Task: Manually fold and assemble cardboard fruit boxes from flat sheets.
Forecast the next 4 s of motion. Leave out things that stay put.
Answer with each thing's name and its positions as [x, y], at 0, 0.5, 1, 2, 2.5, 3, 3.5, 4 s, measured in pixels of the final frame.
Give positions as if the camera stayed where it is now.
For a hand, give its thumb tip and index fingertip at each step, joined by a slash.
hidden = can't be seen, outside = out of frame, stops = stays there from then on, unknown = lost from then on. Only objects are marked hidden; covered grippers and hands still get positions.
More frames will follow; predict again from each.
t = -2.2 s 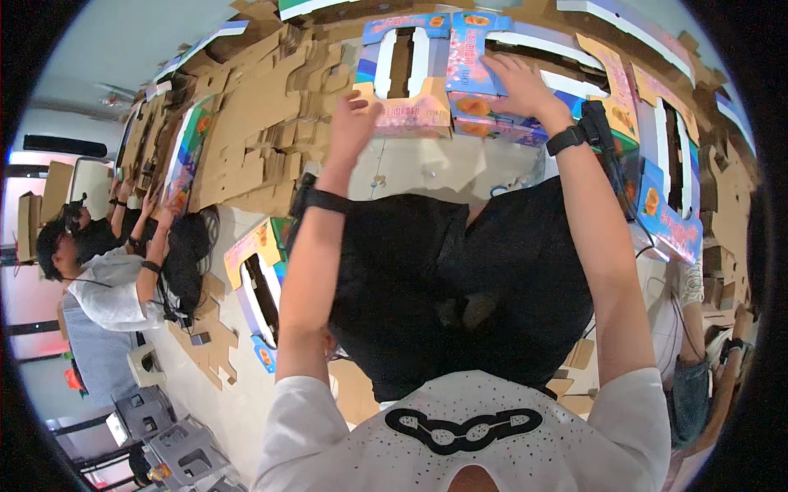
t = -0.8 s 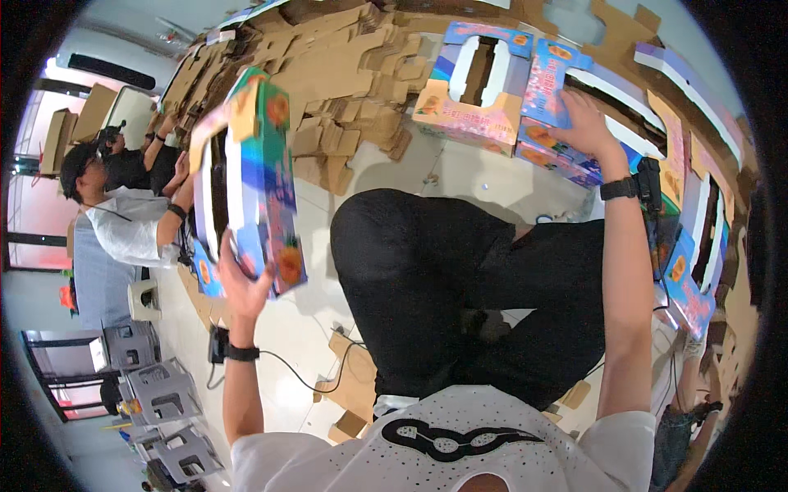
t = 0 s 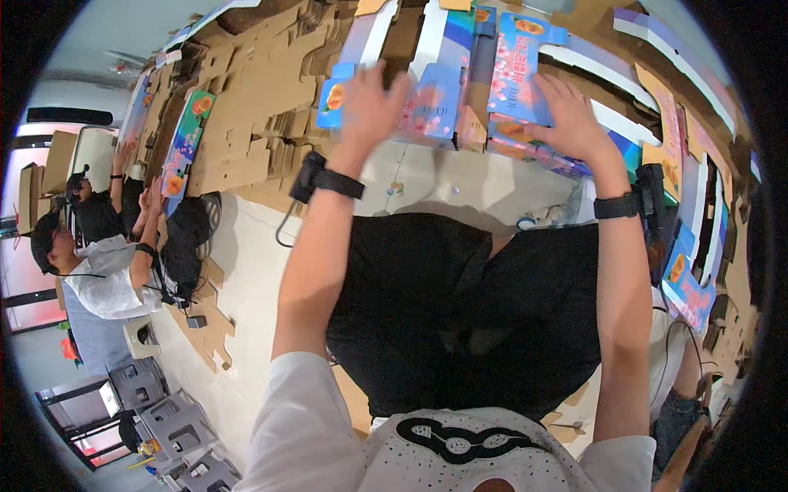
colorful peach box with blue and yellow ends: [401, 64] [401, 75] [420, 61] [356, 74] [435, 98] [491, 50] [415, 57] [395, 60]
left hand: [412, 83]/[380, 59] [328, 99]/[346, 113] [348, 81]/[354, 90] [217, 66]/[242, 44] [236, 57]/[260, 49] [370, 54]/[385, 63] [352, 58]/[371, 52] [349, 81]/[358, 83]
right hand: [533, 129]/[537, 77] [514, 123]/[522, 69] [516, 121]/[518, 70] [570, 41]/[585, 25] [610, 65]/[589, 59] [553, 48]/[542, 45] [560, 56]/[556, 54] [529, 81]/[543, 63]

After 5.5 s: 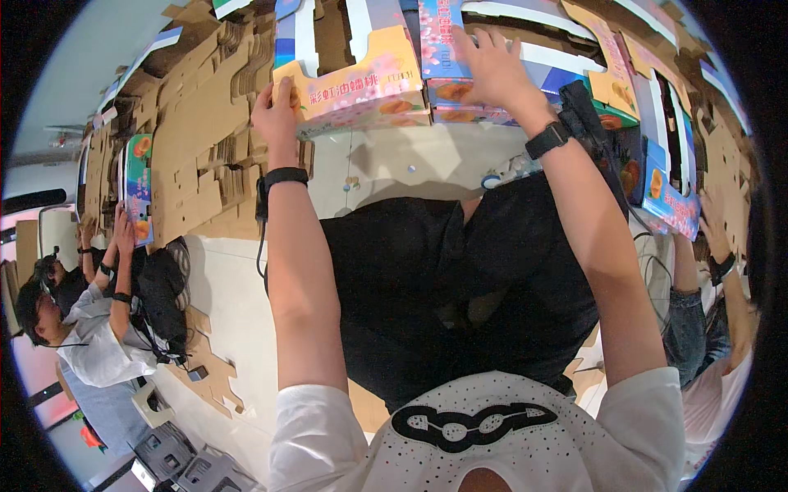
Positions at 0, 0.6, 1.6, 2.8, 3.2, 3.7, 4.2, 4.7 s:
colorful peach box with blue and yellow ends: [348, 55] [345, 57] [341, 49] [353, 64] [368, 55] stops
colorful peach box with blue and yellow ends: [532, 52] [532, 44] [543, 54] [535, 76] [549, 61] stops
left hand: [284, 80]/[277, 85] [283, 80]/[279, 86] [266, 79]/[275, 82] [392, 66]/[369, 40] [404, 109]/[376, 83] [402, 135]/[394, 101] [408, 112]/[426, 72] [564, 149]/[570, 95]
right hand: [466, 94]/[458, 31] [479, 86]/[457, 22] [451, 84]/[453, 23] [454, 111]/[443, 35] [389, 233]/[416, 219] [393, 295]/[404, 279] [393, 413]/[372, 391] outside/[395, 457]

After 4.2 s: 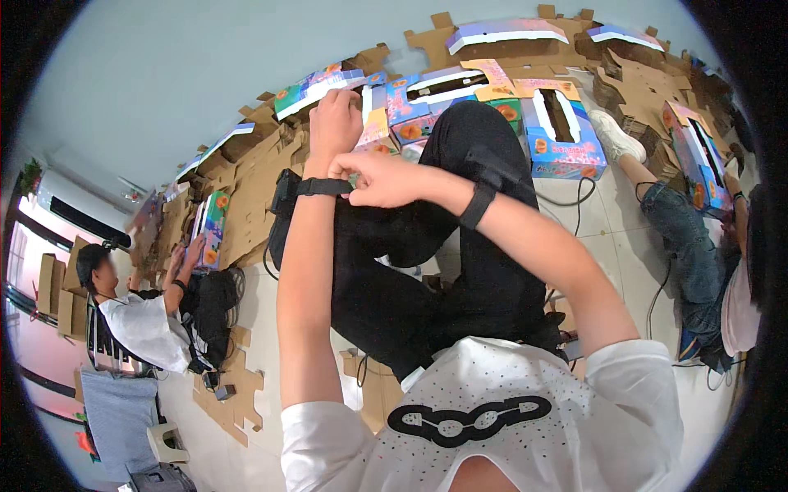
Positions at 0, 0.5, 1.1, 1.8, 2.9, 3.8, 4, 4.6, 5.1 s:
colorful peach box with blue and yellow ends: [366, 117] [366, 117] [366, 117] [348, 118] [349, 127] stops
left hand: [351, 107]/[353, 96] [373, 89]/[374, 80] [327, 98]/[321, 92] [345, 162]/[345, 138] [387, 157]/[365, 131] [387, 154]/[365, 132] [392, 150]/[368, 126] [373, 153]/[360, 126] [370, 156]/[364, 124]
right hand: [349, 201]/[338, 184] [324, 168]/[334, 163] [379, 64]/[369, 54] [431, 126]/[423, 112] [449, 130]/[425, 99] [449, 129]/[426, 101] [444, 127]/[423, 99] [438, 122]/[423, 93] [433, 119]/[420, 89]

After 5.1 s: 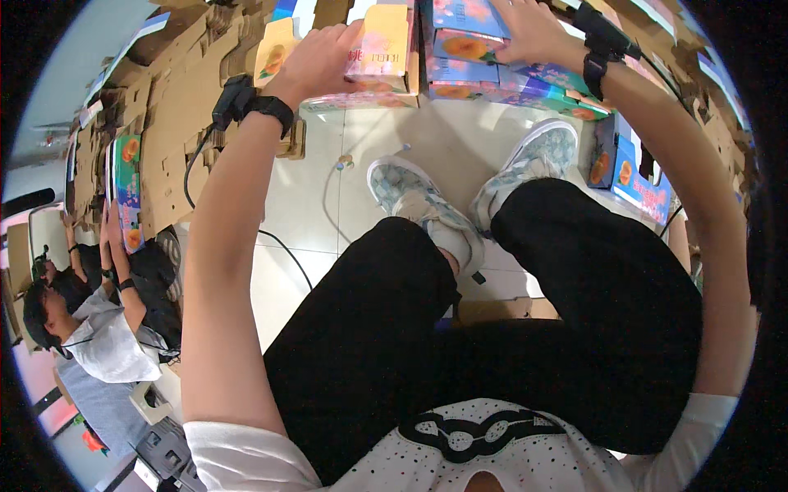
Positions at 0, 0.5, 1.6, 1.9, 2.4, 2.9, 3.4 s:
colorful peach box with blue and yellow ends: [339, 30] [350, 32] [356, 36] [360, 33] [365, 19] [359, 43] [359, 43]
colorful peach box with blue and yellow ends: [529, 31] [525, 36] [527, 47] [528, 50] [532, 47] [555, 54] [555, 54]
left hand: [365, 81]/[363, 25] [349, 40]/[318, 2] [292, 42]/[295, 54] [318, 25]/[290, 13] [435, 57]/[410, 14] [400, 18]/outside [572, 4]/outside
right hand: [501, 58]/outside [497, 65]/[482, 8] [500, 73]/[490, 11] [502, 77]/[488, 16] [516, 74]/[491, 17] [572, 52]/[563, 24] unknown

